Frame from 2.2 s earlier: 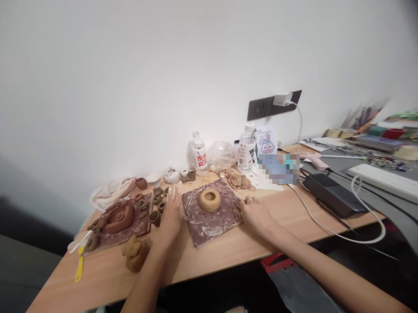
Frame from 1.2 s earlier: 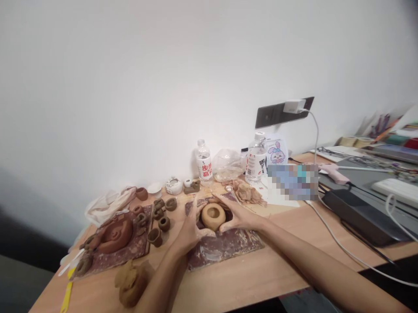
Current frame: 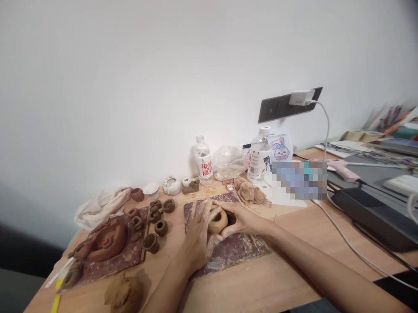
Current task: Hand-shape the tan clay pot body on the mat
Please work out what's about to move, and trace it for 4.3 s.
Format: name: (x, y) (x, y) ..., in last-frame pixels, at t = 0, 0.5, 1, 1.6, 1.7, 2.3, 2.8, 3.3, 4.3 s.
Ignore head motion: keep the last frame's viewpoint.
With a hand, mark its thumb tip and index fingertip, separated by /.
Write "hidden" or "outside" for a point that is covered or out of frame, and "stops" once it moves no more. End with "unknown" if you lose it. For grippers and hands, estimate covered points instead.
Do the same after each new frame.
left hand: (216, 232)/(218, 208) (217, 233)/(219, 210) (218, 233)/(217, 206) (207, 234)/(212, 217) (208, 233)/(213, 219) (201, 228)/(204, 211) (208, 232)/(214, 220) (207, 233)/(214, 222) (203, 229)/(205, 214)
right hand: (221, 242)/(206, 210) (221, 242)/(206, 205) (219, 240)/(206, 208) (221, 243)/(207, 204) (221, 243)/(208, 204) (220, 239)/(214, 214) (218, 242)/(215, 226) (222, 239)/(219, 228) (221, 232)/(216, 228)

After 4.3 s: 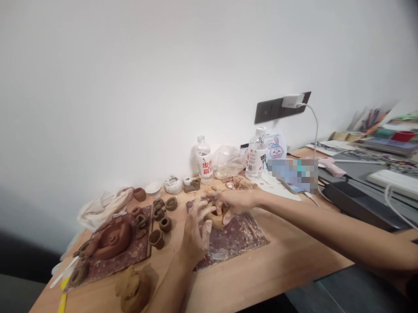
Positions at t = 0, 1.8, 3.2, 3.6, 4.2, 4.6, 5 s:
left hand: (208, 221)/(209, 207) (202, 214)/(194, 195) (197, 209)/(186, 191) (198, 206)/(188, 191) stops

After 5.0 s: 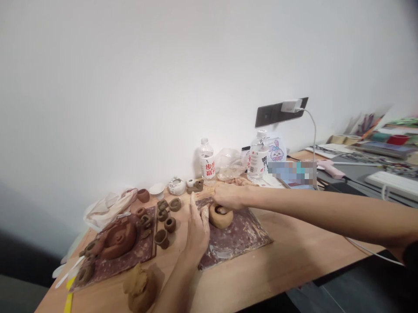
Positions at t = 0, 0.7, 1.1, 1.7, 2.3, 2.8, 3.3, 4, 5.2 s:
left hand: (203, 206)/(194, 192) (204, 207)/(193, 192) (205, 207)/(194, 191) (204, 207)/(193, 191) (222, 225)/(216, 199) (222, 219)/(215, 199) (217, 213)/(211, 198) (220, 219)/(210, 197) (222, 227)/(213, 198)
right hand: (219, 209)/(223, 206) (224, 202)/(221, 201) (228, 205)/(225, 214) (227, 203)/(224, 213) (232, 228)/(215, 199) (228, 205)/(217, 199) (232, 214)/(216, 197) (227, 226)/(215, 198) (228, 233)/(217, 196)

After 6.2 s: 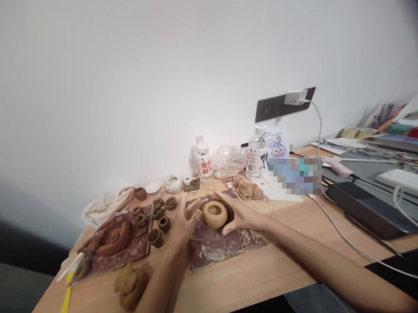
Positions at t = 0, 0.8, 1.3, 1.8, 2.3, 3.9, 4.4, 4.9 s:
left hand: (198, 208)/(186, 192) (190, 208)/(194, 197) (192, 206)/(196, 198) (194, 205)/(198, 195) (196, 205)/(202, 194) (215, 226)/(207, 199) (213, 223)/(201, 198) (199, 209)/(193, 194)
right hand: (223, 237)/(212, 193) (233, 226)/(217, 196) (233, 226)/(220, 195) (231, 235)/(219, 192) (230, 233)/(218, 188) (220, 238)/(208, 200) (229, 185)/(228, 184) (221, 183)/(222, 181)

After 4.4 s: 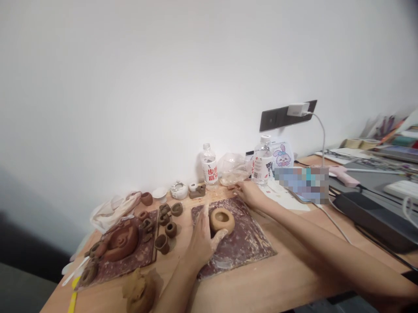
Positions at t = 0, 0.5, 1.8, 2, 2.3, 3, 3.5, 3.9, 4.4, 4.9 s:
small water bottle with red lettering: (210, 166) (210, 166) (209, 166) (208, 167) (211, 146) (237, 211) (237, 212) (238, 213) stops
left hand: (221, 229)/(209, 203) (208, 214)/(201, 199) (205, 215)/(202, 207) (205, 216)/(202, 207) (203, 215)/(201, 206) (201, 212)/(201, 204) (203, 213)/(203, 204) (205, 214)/(205, 206) stops
right hand: (236, 192)/(234, 191) (227, 190)/(229, 187) (205, 174)/(216, 156) (205, 170)/(211, 154) (206, 158)/(216, 136) (252, 223)/(230, 199) (252, 223)/(233, 203) (255, 224)/(235, 201) (257, 223)/(236, 201) (260, 216)/(234, 199)

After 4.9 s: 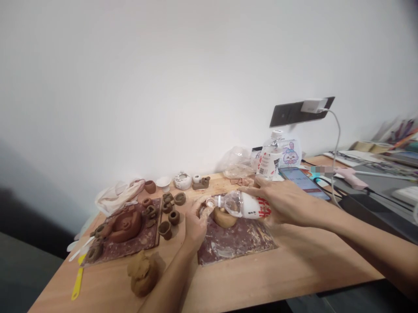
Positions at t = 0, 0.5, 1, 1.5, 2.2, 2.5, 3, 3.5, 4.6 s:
small water bottle with red lettering: (245, 205) (246, 205) (245, 205) (236, 159) (217, 161) stops
small white bottle cap: (211, 203) (212, 202) (209, 201) (208, 199) (208, 200) (209, 201) (212, 200) (230, 188) (225, 185)
left hand: (211, 205)/(212, 198) (213, 205)/(213, 198) (211, 204)/(211, 197) (209, 203)/(205, 194) (209, 202)/(195, 186) (210, 202)/(193, 185) (213, 203)/(193, 184) (210, 200)/(191, 184) (210, 202)/(195, 186)
right hand: (265, 210)/(239, 191) (270, 208)/(242, 193) (265, 212)/(241, 193) (233, 171)/(232, 148) (212, 164)/(222, 147) (213, 189)/(209, 166) (214, 206)/(202, 188) (230, 192)/(225, 183) (221, 190)/(223, 188)

